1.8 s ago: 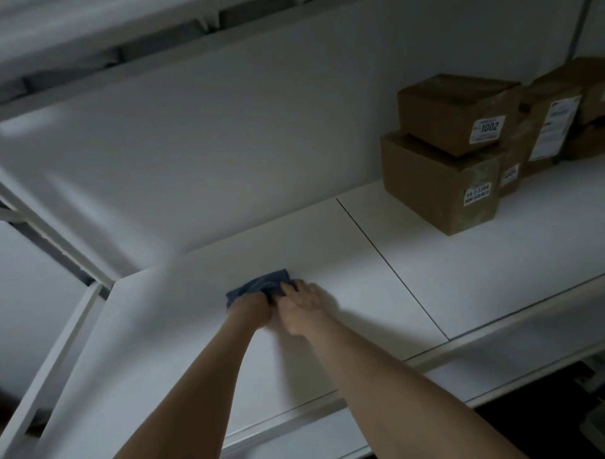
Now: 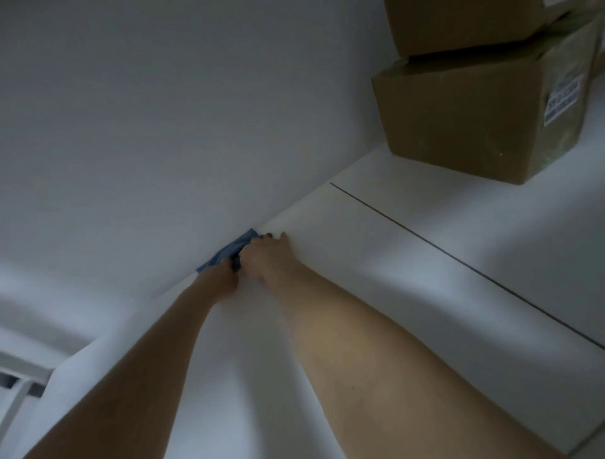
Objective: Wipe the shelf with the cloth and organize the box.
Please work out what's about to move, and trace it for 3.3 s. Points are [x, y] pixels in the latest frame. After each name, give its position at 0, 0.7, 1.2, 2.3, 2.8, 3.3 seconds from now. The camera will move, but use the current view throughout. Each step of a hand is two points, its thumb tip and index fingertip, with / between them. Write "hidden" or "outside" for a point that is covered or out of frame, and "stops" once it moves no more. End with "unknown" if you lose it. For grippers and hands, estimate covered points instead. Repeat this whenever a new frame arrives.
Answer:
blue cloth: [228, 252] [316, 285] [266, 362] [371, 443] outside [342, 410]
left hand: [231, 267]/[227, 260] [345, 298]/[335, 298] [277, 399]/[273, 394] outside unknown
right hand: [252, 265]/[251, 252] [360, 290]/[359, 269] [315, 392]/[297, 367] outside/[420, 413] outside [407, 425]/[395, 364]

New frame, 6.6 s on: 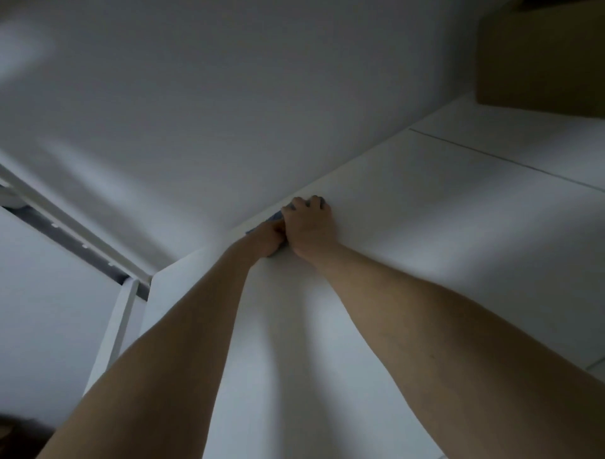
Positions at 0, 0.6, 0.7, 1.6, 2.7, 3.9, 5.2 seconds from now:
blue cloth: [280, 223] [279, 271] [307, 263] [245, 361] [428, 235] [450, 255] [516, 177]
left hand: [286, 232]/[292, 227] [280, 295]/[302, 279] [324, 289]/[341, 272] [204, 433]/[203, 425] outside/[601, 223] outside outside
right hand: [290, 221]/[288, 212] [306, 260]/[302, 251] [346, 255]/[340, 242] [237, 422]/[235, 403] outside/[590, 207] outside outside

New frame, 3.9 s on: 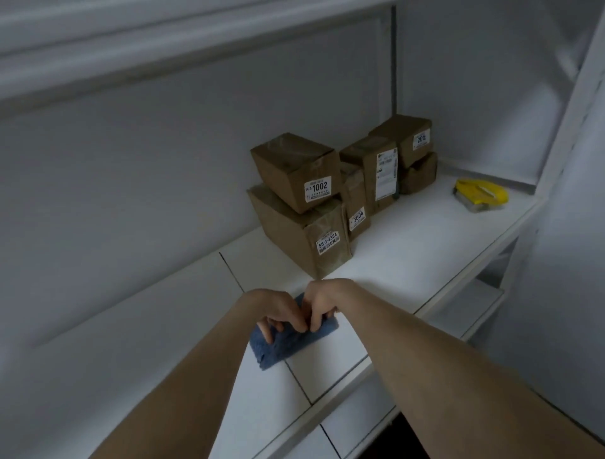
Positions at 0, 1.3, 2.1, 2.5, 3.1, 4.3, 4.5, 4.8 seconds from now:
blue cloth: [292, 333] [343, 262] [375, 272] stops
flat cardboard box labeled 1002: [296, 171] [296, 171] [296, 171] [291, 175] [268, 165] [67, 377] [28, 398] [21, 404]
left hand: [304, 332]/[297, 321] [408, 248]/[406, 250] [392, 221]/[386, 227] [298, 142]/[306, 142] [258, 155]/[259, 168] [21, 405]/[19, 410] outside outside
right hand: [314, 330]/[310, 320] [409, 244]/[406, 227] [387, 204]/[383, 195] [322, 134]/[330, 151] [292, 144]/[297, 161] [71, 380]/[81, 373] [29, 406]/[36, 398] [19, 414]/[18, 413]

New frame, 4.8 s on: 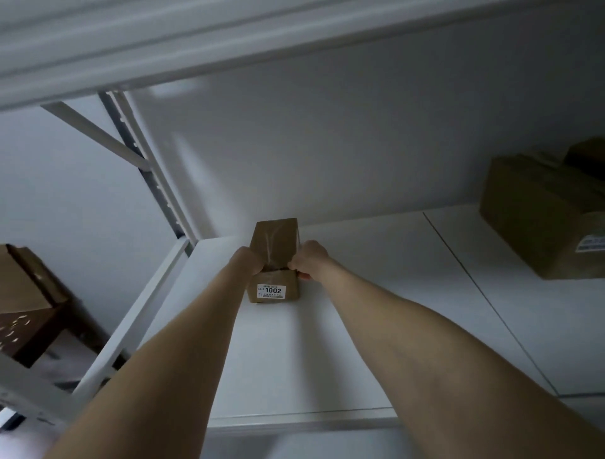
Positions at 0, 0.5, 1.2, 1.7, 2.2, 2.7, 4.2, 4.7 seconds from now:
large taped cardboard box labeled 55-3-3304: [546, 217] [546, 217] [556, 216] [514, 215] [384, 228] [362, 240] [349, 241] [349, 241]
narrow cardboard box labeled 3004: [588, 158] [588, 158] [588, 158] [588, 158] [588, 158] [588, 158] outside [540, 198]
left hand: [259, 260]/[251, 259] [293, 224]/[286, 221] [587, 195]/[580, 197] [537, 201]/[533, 204] [382, 210]/[379, 220] [358, 222]/[352, 227] outside [557, 177]/[551, 186]
right hand: [290, 265]/[292, 263] [324, 232]/[328, 233] outside [556, 188]/[559, 194] [406, 211]/[422, 212] [379, 227]/[384, 230] outside [578, 174]/[573, 180]

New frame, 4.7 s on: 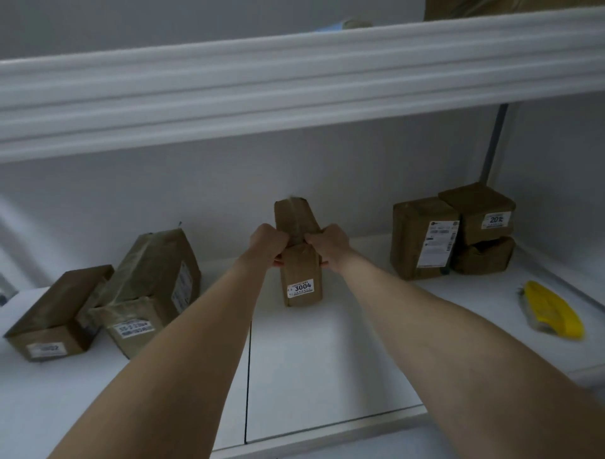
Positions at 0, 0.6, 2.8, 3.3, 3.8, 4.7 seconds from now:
narrow cardboard box labeled 3004: [298, 252] [267, 265] [257, 265] stops
cardboard box with large shipping label: [424, 238] [424, 238] hidden [333, 258] [331, 259] [328, 258]
left hand: [286, 239]/[284, 246] [242, 260]/[245, 261] unknown
right hand: [302, 236]/[313, 238] [267, 255]/[279, 254] unknown

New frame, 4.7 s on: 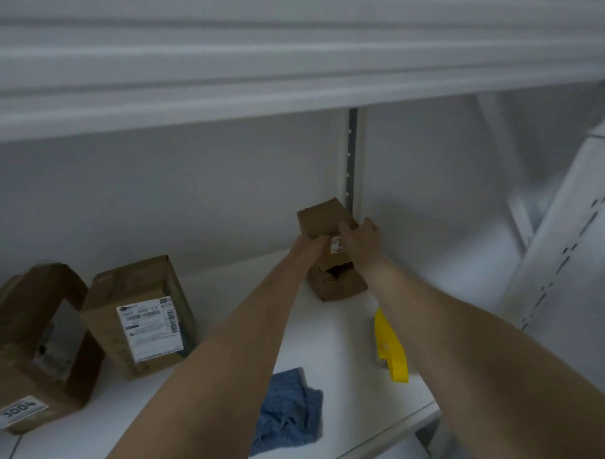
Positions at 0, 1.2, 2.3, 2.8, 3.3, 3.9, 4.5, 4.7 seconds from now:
blue cloth: [286, 412] [286, 412] [286, 412] [286, 412] [286, 412] [286, 412] [321, 344] [349, 360]
small cardboard box labeled 2016: [328, 232] [255, 300] stops
yellow scrub brush: [389, 345] [389, 345] [389, 345] [389, 345] [397, 344] [425, 337] stops
left hand: [329, 236]/[323, 240] [247, 304]/[248, 313] [320, 294]/[322, 296] [324, 326]/[324, 328] [395, 360]/[400, 354] [332, 345]/[330, 343] [320, 364]/[324, 350] [340, 355]/[337, 349]
right hand: [343, 221]/[363, 222] [275, 296]/[276, 303] [326, 279]/[332, 285] [362, 300]/[372, 281] [389, 322]/[396, 319] [344, 329]/[338, 322] [337, 341]/[331, 333] [354, 361]/[352, 343]

